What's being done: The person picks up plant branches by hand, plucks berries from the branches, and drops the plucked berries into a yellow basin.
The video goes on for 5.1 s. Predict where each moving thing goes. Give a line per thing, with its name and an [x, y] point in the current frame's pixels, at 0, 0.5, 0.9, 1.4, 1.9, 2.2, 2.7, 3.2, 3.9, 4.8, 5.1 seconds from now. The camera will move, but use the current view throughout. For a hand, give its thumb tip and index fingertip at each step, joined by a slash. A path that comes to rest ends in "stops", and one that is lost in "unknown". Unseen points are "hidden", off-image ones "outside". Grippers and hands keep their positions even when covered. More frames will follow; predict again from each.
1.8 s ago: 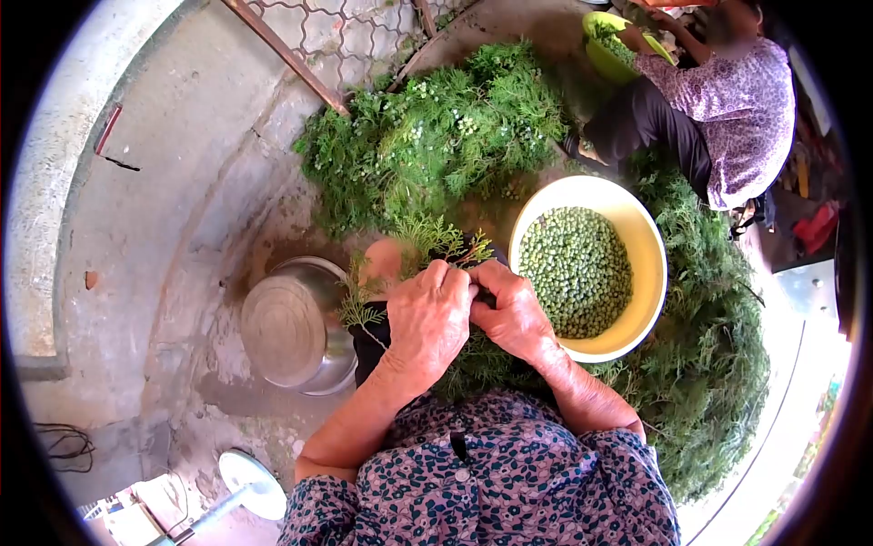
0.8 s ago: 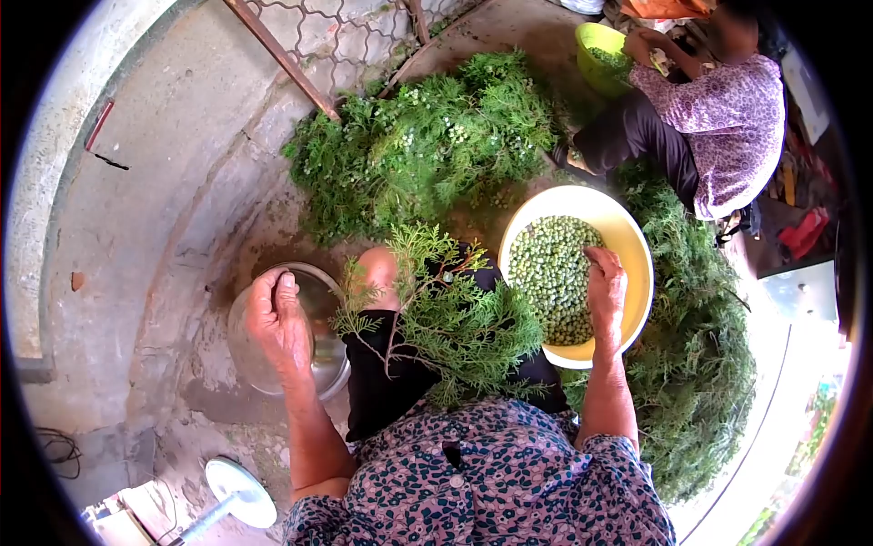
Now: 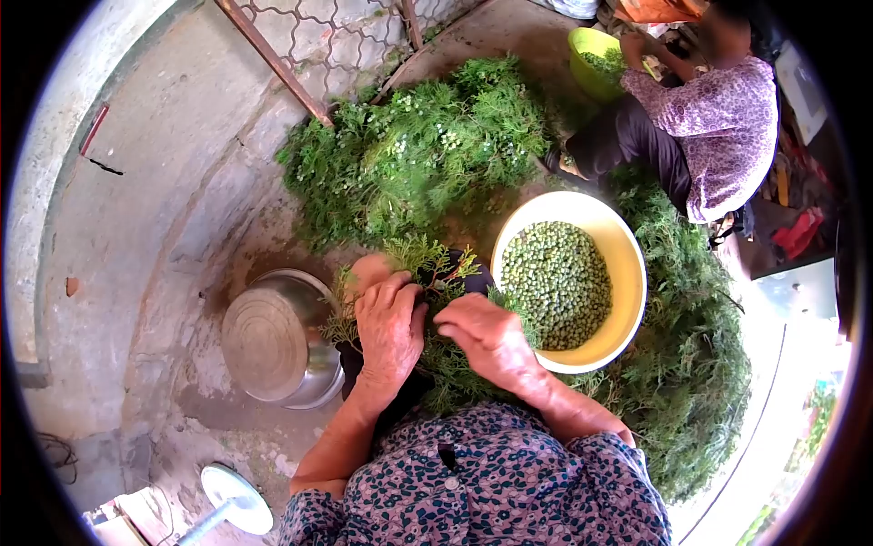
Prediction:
wide green cypress branch: [436, 317] [434, 318] [376, 255] [384, 145] [381, 110] [349, 110] [339, 95] [344, 87] [337, 79] [301, 78] [312, 80]
left hand: [420, 305]/[417, 284] [412, 293]/[410, 282] [343, 239]/[342, 234] [369, 134]/[367, 133] [360, 112]/[360, 111] [349, 107]/[349, 109] [294, 107]/[299, 106] [294, 104]/[300, 102] [382, 103]/[380, 91] [325, 93]/[333, 86] [331, 95]/[342, 87]
right hand: [447, 328]/[444, 317] [438, 345]/[436, 334] [429, 294]/[421, 281] [385, 128]/[391, 115] [367, 101]/[378, 104] [357, 97]/[361, 110] [394, 93]/[393, 96] [357, 118]/[364, 125] [368, 120]/[364, 104] [402, 99]/[388, 94] [530, 187]/[529, 180]

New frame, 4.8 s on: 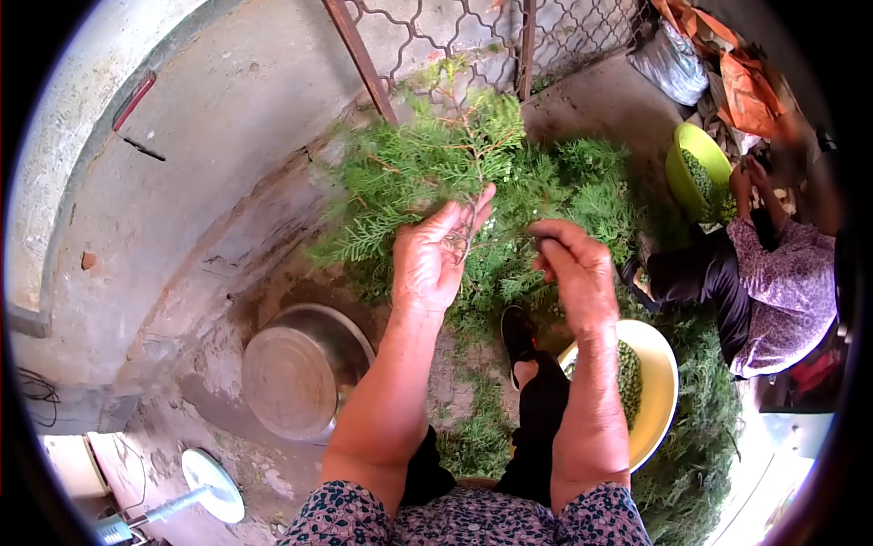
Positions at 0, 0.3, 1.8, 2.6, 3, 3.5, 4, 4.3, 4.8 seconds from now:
wide green cypress branch: [426, 167] [445, 180] hidden hidden hidden hidden hidden hidden hidden
cypress sprig with pale berries: hidden hidden hidden hidden [465, 225] [471, 182] [398, 207] [405, 223] [465, 241]
left hand: [454, 202]/[461, 183] [465, 212]/[477, 195] [503, 243]/[507, 232] [545, 289]/[545, 274] [395, 218]/[396, 209] [407, 222]/[409, 219] [384, 209]/[376, 198] [400, 221]/[398, 205] [467, 245]/[466, 230]
right hand: [547, 246]/[532, 230] [620, 352]/[621, 340] [684, 500]/[680, 501] [473, 260]/[480, 264] [460, 243]/[459, 249] [475, 235]/[472, 239] [425, 304]/[424, 297] [482, 243]/[476, 229] [483, 243]/[488, 218]

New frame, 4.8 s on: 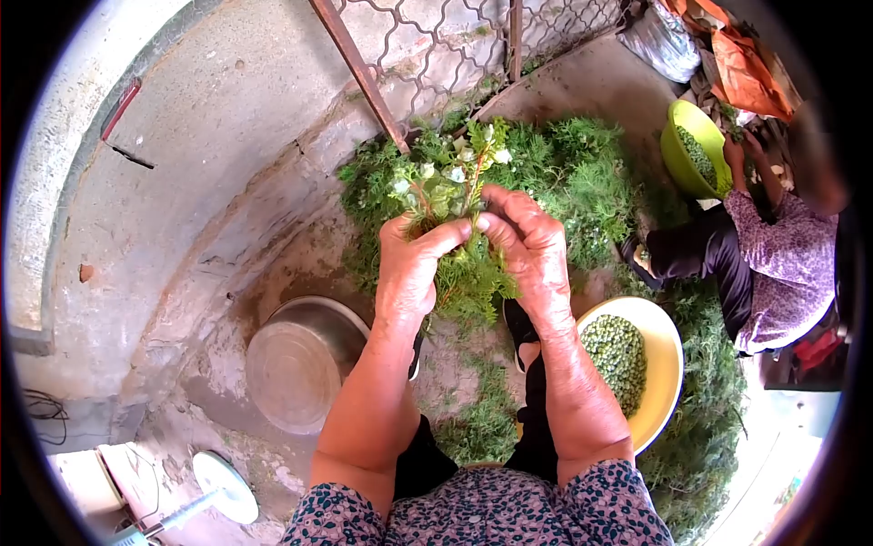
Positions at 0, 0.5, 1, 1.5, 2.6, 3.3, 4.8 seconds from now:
cypress sprig with pale berries: [461, 218] [468, 215] [466, 208] [468, 211] [466, 218] [472, 202] [481, 196]
left hand: [464, 223]/[461, 208] [473, 221]/[470, 213] [467, 213]/[464, 203] [478, 222]/[477, 221] [461, 214]/[456, 200] [474, 217]/[462, 182] [475, 191]/[473, 189]
right hand: [479, 219]/[483, 195] [508, 207]/[501, 203] [501, 206]/[505, 192] [484, 216]/[483, 199] [553, 179]/[543, 173] [480, 218]/[483, 200] [533, 164]/[526, 160]

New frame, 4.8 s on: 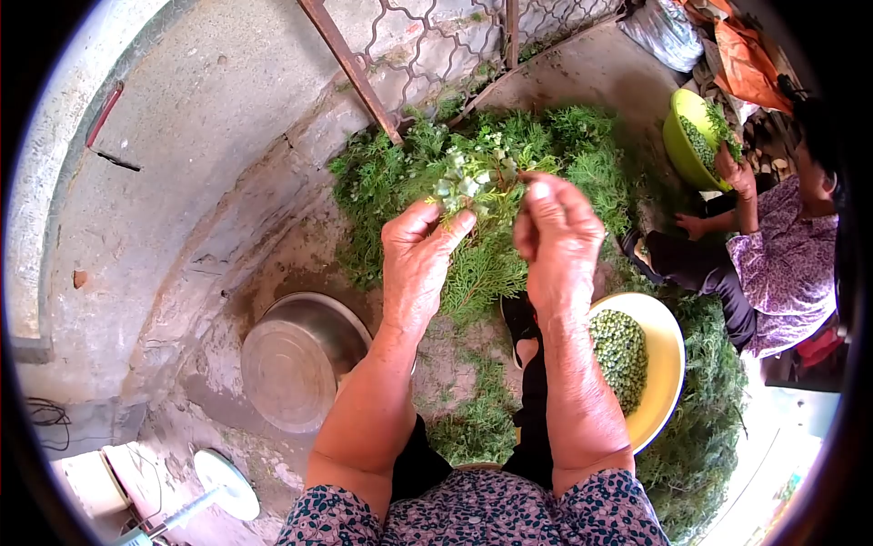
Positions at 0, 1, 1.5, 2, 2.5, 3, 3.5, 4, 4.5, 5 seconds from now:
cypress sprig with pale berries: [475, 221] [472, 213] [484, 228] [479, 230] [479, 233] [477, 234] [475, 238] [478, 245] [474, 246] [447, 236]
handful of green berries: hidden [503, 216] [504, 218] [505, 220] [504, 228] [509, 224] [515, 220] [498, 234] [502, 235] [552, 235]
left hand: [469, 215]/[466, 212] [467, 213]/[464, 195] [474, 218]/[480, 204] [473, 219]/[481, 214] [478, 227]/[488, 215] [477, 228]/[482, 219] [472, 227]/[475, 220] [478, 240]/[483, 234] [471, 234]/[477, 227] [424, 222]/[417, 205]
right hand: [536, 186]/[528, 181] [522, 194]/[507, 194] [499, 204]/[492, 193] [518, 201]/[504, 201] [517, 201]/[499, 189] [501, 217]/[493, 211] [523, 212]/[508, 203] [503, 224]/[495, 220] [507, 225]/[503, 218] [581, 211]/[565, 205]

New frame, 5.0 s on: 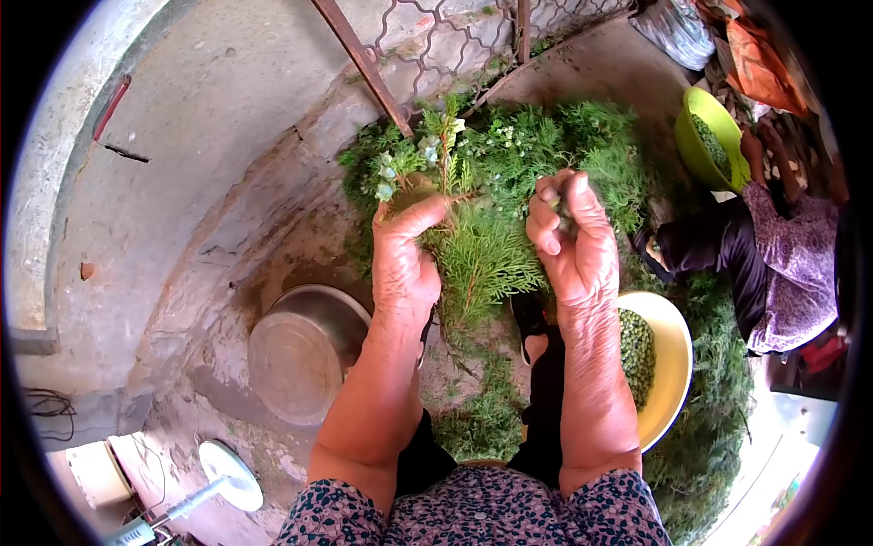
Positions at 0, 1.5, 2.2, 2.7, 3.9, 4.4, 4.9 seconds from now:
cypress sprig with pale berries: [457, 212] [471, 229] [458, 212] [473, 223] [449, 205] [409, 237] [393, 242]
handful of green berries: [561, 209] [521, 211] [535, 212] hidden [538, 214] hidden hidden
left hand: [433, 197]/[427, 181] [479, 220]/[479, 207] [464, 200]/[454, 182] [479, 211]/[471, 193] [434, 186]/[445, 183] [381, 183]/[408, 196] [367, 182]/[393, 203]
right hand: [589, 184]/[573, 179] [496, 209]/[492, 193] [544, 183]/[536, 186] [505, 206]/[502, 204] [553, 184]/[531, 177] [640, 286]/[635, 284] [637, 326]/[630, 311]

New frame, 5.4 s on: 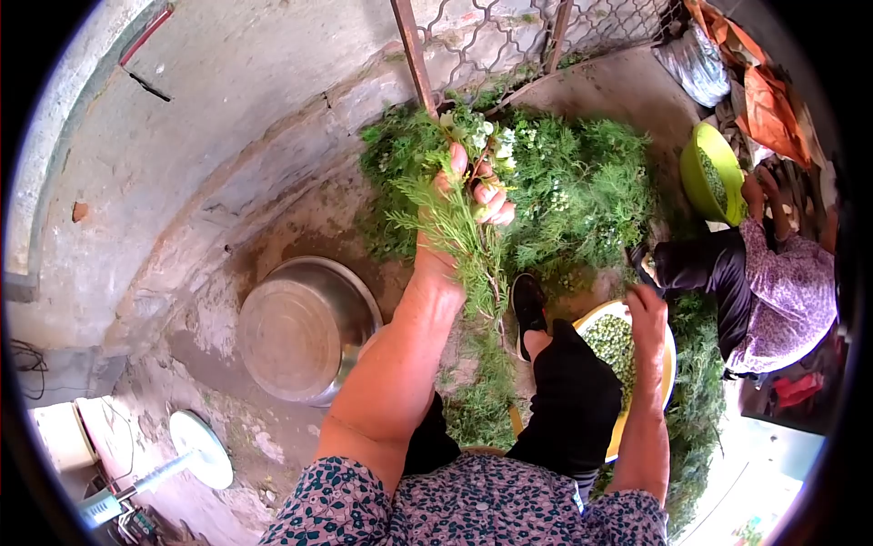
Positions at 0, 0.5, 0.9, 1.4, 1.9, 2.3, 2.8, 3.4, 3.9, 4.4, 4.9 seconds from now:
cypress sprig with pale berries: [464, 207] [465, 179] [486, 178] [501, 184] [520, 189] [525, 192] [530, 195] [525, 194] [535, 200] [512, 186] [520, 186]
left hand: [453, 150]/[480, 172] [468, 150]/[471, 150] [485, 161]/[474, 153] [507, 177]/[496, 160] [537, 191]/[527, 176] [547, 190]/[537, 172] [552, 203]/[548, 181] [543, 200]/[534, 185] [549, 211]/[545, 197] [526, 179]/[511, 163] [539, 183]/[526, 164]
right hand: [631, 296]/[629, 285] [492, 201]/[487, 213] [562, 189]/[550, 187] [560, 190]/[554, 187] [549, 199]/[563, 165] [555, 192]/[556, 182] [568, 188]/[560, 190] [603, 184]/[597, 173] [557, 194]/[551, 187] [593, 176]/[582, 177] [552, 186]/[554, 184]

